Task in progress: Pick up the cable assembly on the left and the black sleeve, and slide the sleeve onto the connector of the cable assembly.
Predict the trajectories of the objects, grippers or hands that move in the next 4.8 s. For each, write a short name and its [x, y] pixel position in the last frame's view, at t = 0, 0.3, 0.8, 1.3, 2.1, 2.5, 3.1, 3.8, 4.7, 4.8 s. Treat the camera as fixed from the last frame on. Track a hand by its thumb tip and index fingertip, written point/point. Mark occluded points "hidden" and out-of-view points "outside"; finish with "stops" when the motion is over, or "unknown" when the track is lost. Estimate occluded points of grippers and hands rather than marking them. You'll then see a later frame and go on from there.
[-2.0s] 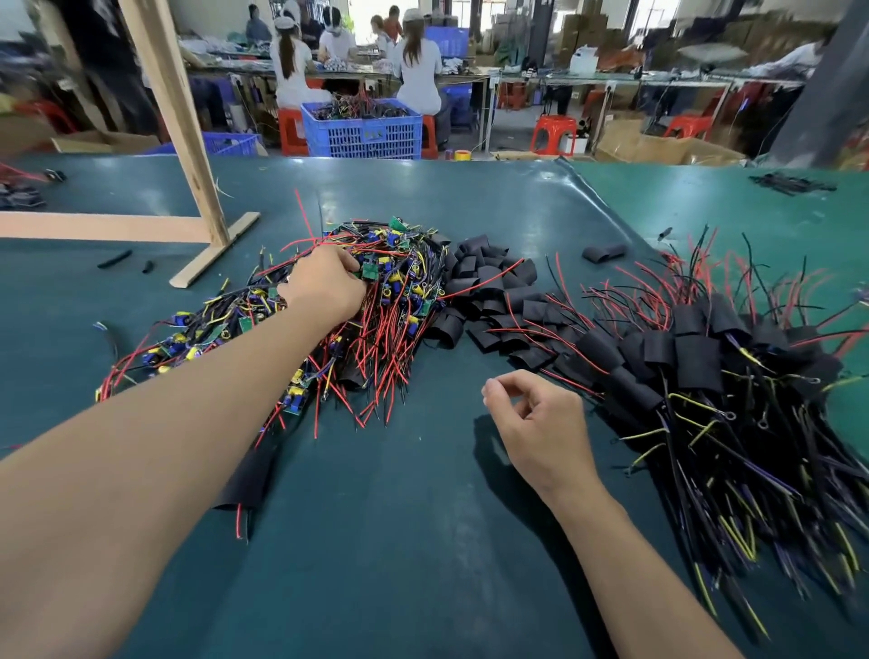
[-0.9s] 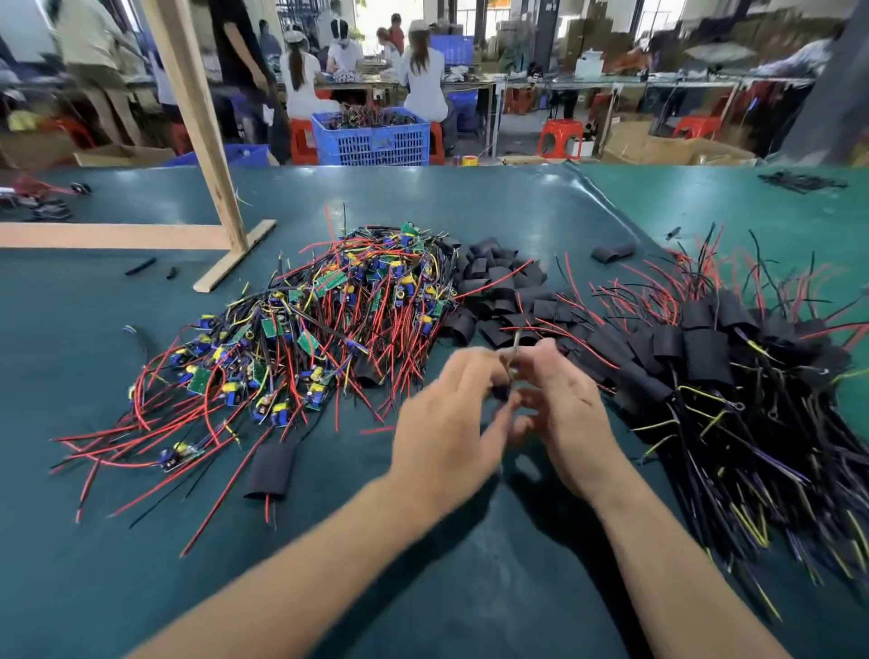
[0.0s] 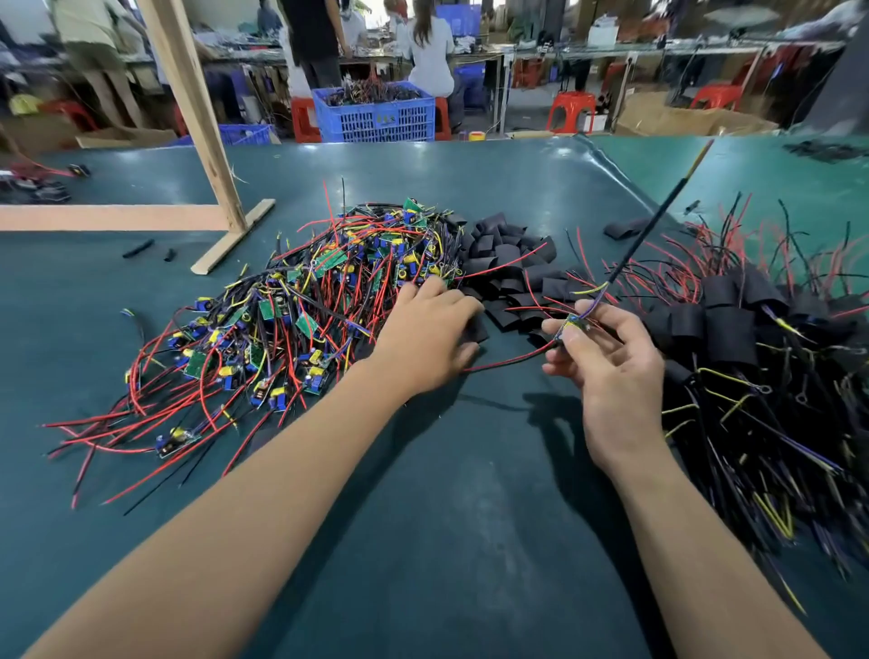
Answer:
cable assembly with small circuit board: [576, 321] [593, 315] [600, 320] [602, 316] [589, 319] [607, 312] [596, 323] [489, 350] [475, 372] [471, 379]
black sleeve: [474, 330] [420, 397] [411, 381] [419, 363] [405, 346] [402, 347] [405, 349] [453, 361] [449, 382] [444, 388]
left hand: [476, 337]/[479, 302] [401, 400]/[446, 380] [427, 394]/[416, 370] [429, 376]/[424, 340] [420, 355]/[404, 319] [414, 359]/[400, 322] [419, 359]/[405, 314] [466, 378]/[460, 337] [475, 390]/[467, 349] [475, 392]/[469, 350]
right hand: [569, 326]/[576, 310] [583, 322]/[589, 297] [585, 324]/[591, 305] [583, 315]/[593, 301] [569, 318]/[576, 300] [586, 312]/[595, 292] [575, 323]/[582, 304] [504, 355]/[494, 332] [491, 366]/[494, 359] [485, 374]/[486, 366]

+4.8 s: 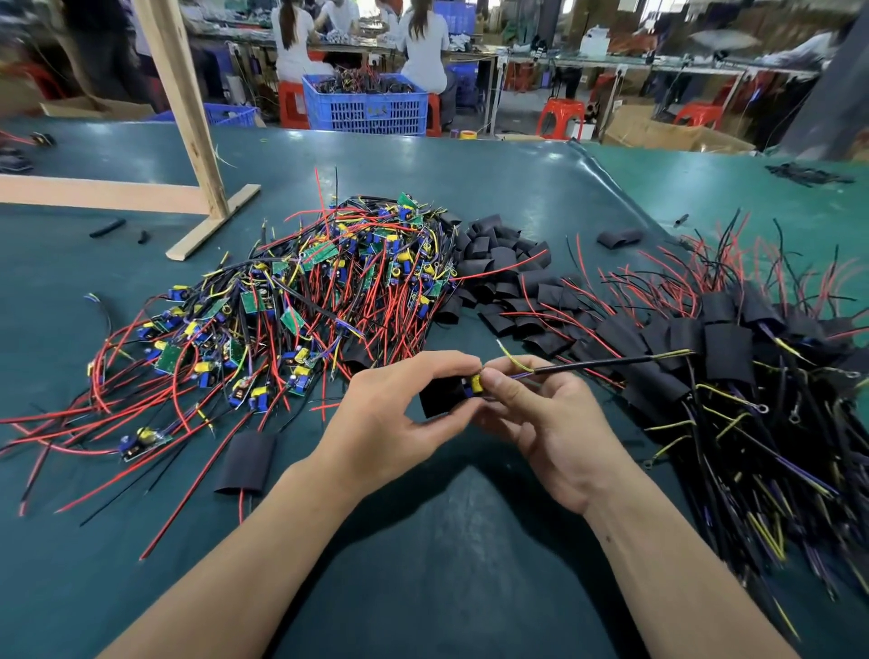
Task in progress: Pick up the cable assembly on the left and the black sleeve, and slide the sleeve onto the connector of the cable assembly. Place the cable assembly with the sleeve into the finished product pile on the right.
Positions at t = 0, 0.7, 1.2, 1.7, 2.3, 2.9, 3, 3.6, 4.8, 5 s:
cable assembly with small circuit board: [471, 386] [499, 351] [497, 350] [491, 356] [491, 355] [499, 352] [549, 327] [762, 328] stops
black sleeve: [443, 394] [467, 352] [473, 348] [479, 353] [479, 349] [492, 348] [538, 321] [759, 318] stops
left hand: [473, 399]/[469, 355] [474, 357]/[456, 331] [462, 361]/[461, 334] [497, 377]/[477, 337] [482, 371]/[473, 327] [478, 360]/[489, 324] [465, 351]/[481, 333] [458, 347]/[474, 347] [373, 345]/[371, 352] [368, 328]/[367, 333]
right hand: [486, 381]/[486, 372] [513, 350]/[518, 344] [502, 353]/[512, 345] [490, 358]/[499, 356] [495, 363]/[496, 360] [500, 347]/[500, 382] [542, 322]/[533, 357] [665, 308]/[644, 310] [513, 345]/[507, 348] [511, 344]/[505, 349]

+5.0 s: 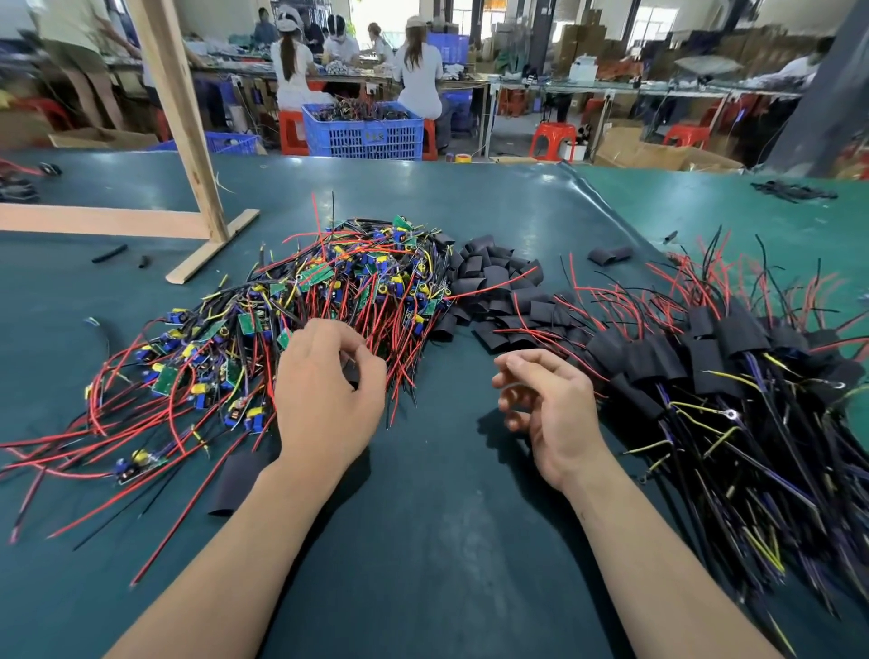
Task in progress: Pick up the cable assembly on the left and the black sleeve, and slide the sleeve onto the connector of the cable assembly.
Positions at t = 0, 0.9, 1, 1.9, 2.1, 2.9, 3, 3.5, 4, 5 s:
cable assembly with small circuit board: hidden [414, 357] [412, 360] [388, 375] [427, 380] [462, 382] [466, 375] [540, 359] [680, 359] [637, 356]
left hand: [361, 348]/[360, 353] [418, 360]/[415, 347] [419, 373]/[413, 327] [399, 370]/[408, 361] [422, 359]/[435, 363] [451, 403]/[462, 382] [449, 395]/[460, 385] [451, 389]/[454, 401] [496, 324]/[489, 321] [469, 402]/[476, 363]
right hand: [503, 362]/[497, 366] [449, 394]/[445, 398] [444, 399]/[440, 400] [451, 386]/[449, 402] [474, 375]/[460, 362] [508, 363]/[512, 370] [506, 371]/[513, 358] [533, 347]/[525, 352] [675, 334]/[673, 339] [598, 337]/[633, 338]

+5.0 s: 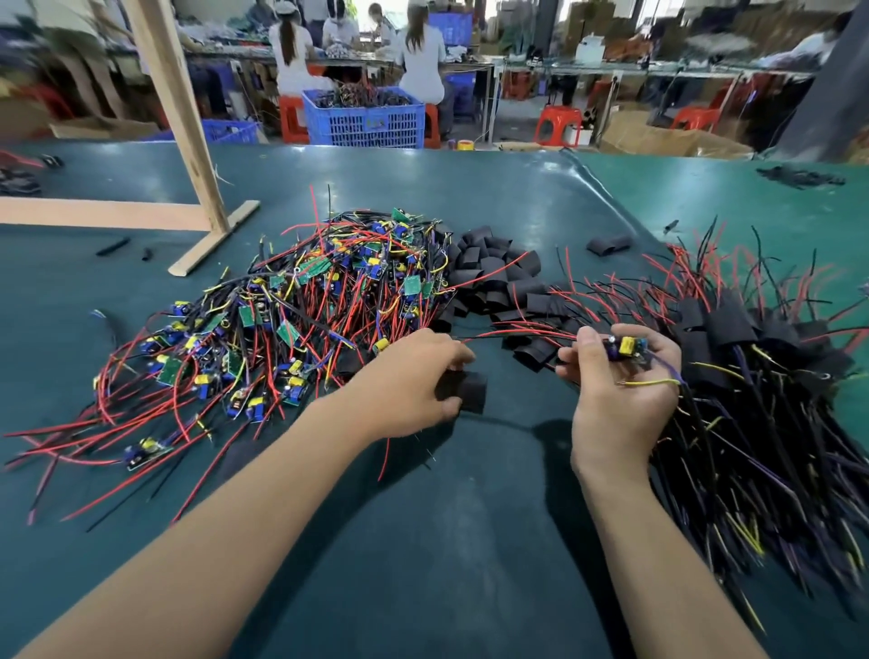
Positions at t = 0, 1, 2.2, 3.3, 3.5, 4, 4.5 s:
cable assembly with small circuit board: [626, 348] [600, 346] [489, 366] [473, 370] [463, 374] [459, 372] [471, 344]
black sleeve: [464, 391] [433, 379] [448, 386] [451, 380] [451, 380] [451, 375] [463, 344]
left hand: [464, 391]/[472, 354] [434, 399]/[443, 351] [448, 406]/[451, 357] [451, 397]/[449, 355] [449, 399]/[449, 355] [452, 396]/[447, 340] [427, 359]/[417, 339]
right hand: [588, 328]/[623, 330] [562, 338]/[571, 332] [501, 358]/[499, 346] [485, 359]/[484, 363] [487, 354]/[470, 365] [486, 347]/[462, 366] [499, 355]/[486, 354]

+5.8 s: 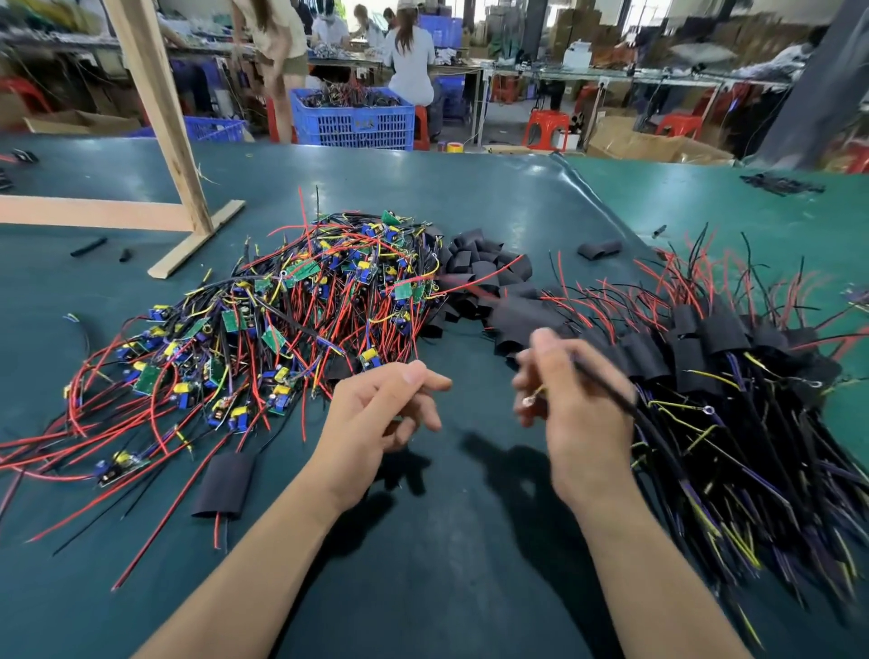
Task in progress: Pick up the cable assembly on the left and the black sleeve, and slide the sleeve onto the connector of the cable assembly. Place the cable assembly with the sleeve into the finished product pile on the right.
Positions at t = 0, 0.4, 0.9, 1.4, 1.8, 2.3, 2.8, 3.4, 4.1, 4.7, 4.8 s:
cable assembly with small circuit board: [532, 325] [673, 335] stops
black sleeve: [524, 321] [669, 328] stops
cable assembly with small circuit board: hidden hidden hidden [283, 328] [264, 321] [401, 384] [470, 359] [446, 380] [466, 363] [495, 366] [500, 363]
left hand: [412, 368]/[450, 386] [403, 367]/[435, 382] [391, 362]/[393, 386] [306, 356]/[295, 327] [274, 339]/[264, 327] [391, 356]/[388, 347] [431, 375]/[423, 372] [424, 367]/[418, 368] [398, 345]/[408, 358] [386, 339]/[401, 350] [373, 335]/[387, 351]
right hand: [529, 336]/[515, 372] [621, 343]/[603, 335] [535, 343]/[504, 374] [490, 358]/[466, 396] [487, 360]/[466, 394] [461, 362]/[433, 395] [496, 355]/[476, 355] [441, 384]/[472, 371] [440, 377]/[460, 351] [473, 363]/[490, 357] [476, 361]/[492, 355]

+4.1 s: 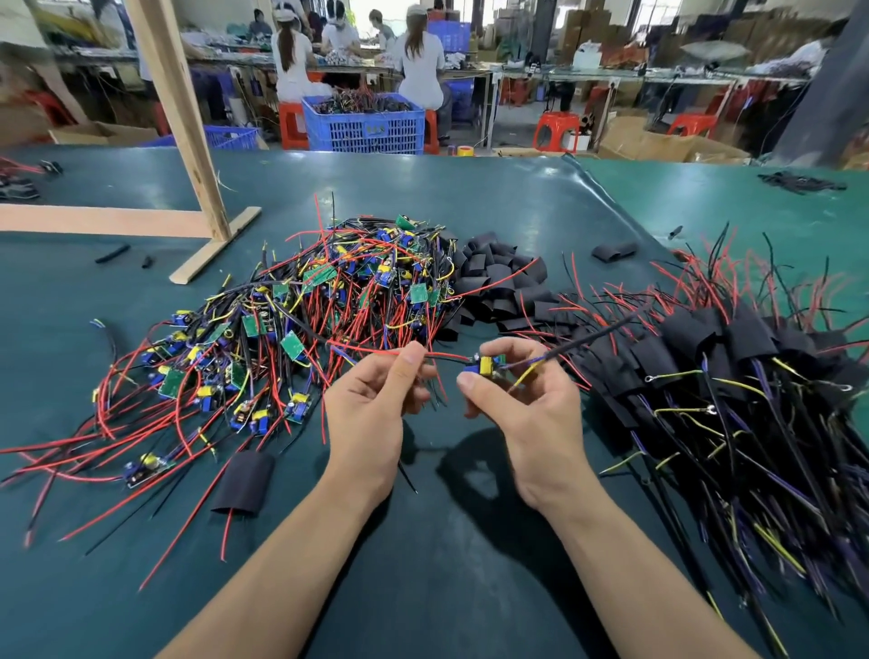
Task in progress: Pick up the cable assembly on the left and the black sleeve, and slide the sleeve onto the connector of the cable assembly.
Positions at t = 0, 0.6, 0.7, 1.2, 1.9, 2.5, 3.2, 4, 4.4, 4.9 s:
cable assembly with small circuit board: [485, 367] [514, 370] [519, 367] [657, 367] [620, 366] [628, 369] [571, 361] [573, 380] [576, 386] [568, 399]
black sleeve: hidden hidden hidden hidden hidden [459, 423] [417, 380] [395, 360] [395, 361] [400, 366]
left hand: [417, 349]/[426, 361] [405, 343]/[419, 354] [392, 339]/[406, 355] [457, 306]/[467, 314] [493, 292]/[493, 282] [474, 401]/[451, 405] [427, 397]/[423, 352] [405, 370]/[399, 329] [406, 372]/[401, 334] [412, 375]/[405, 334]
right hand: [459, 380]/[479, 355] [491, 366]/[509, 361] [495, 365]/[511, 358] [624, 342]/[650, 341] [593, 347]/[604, 339] [594, 355]/[612, 346] [537, 352]/[536, 348] [543, 375]/[536, 373] [546, 378]/[537, 377] [534, 392]/[521, 394]

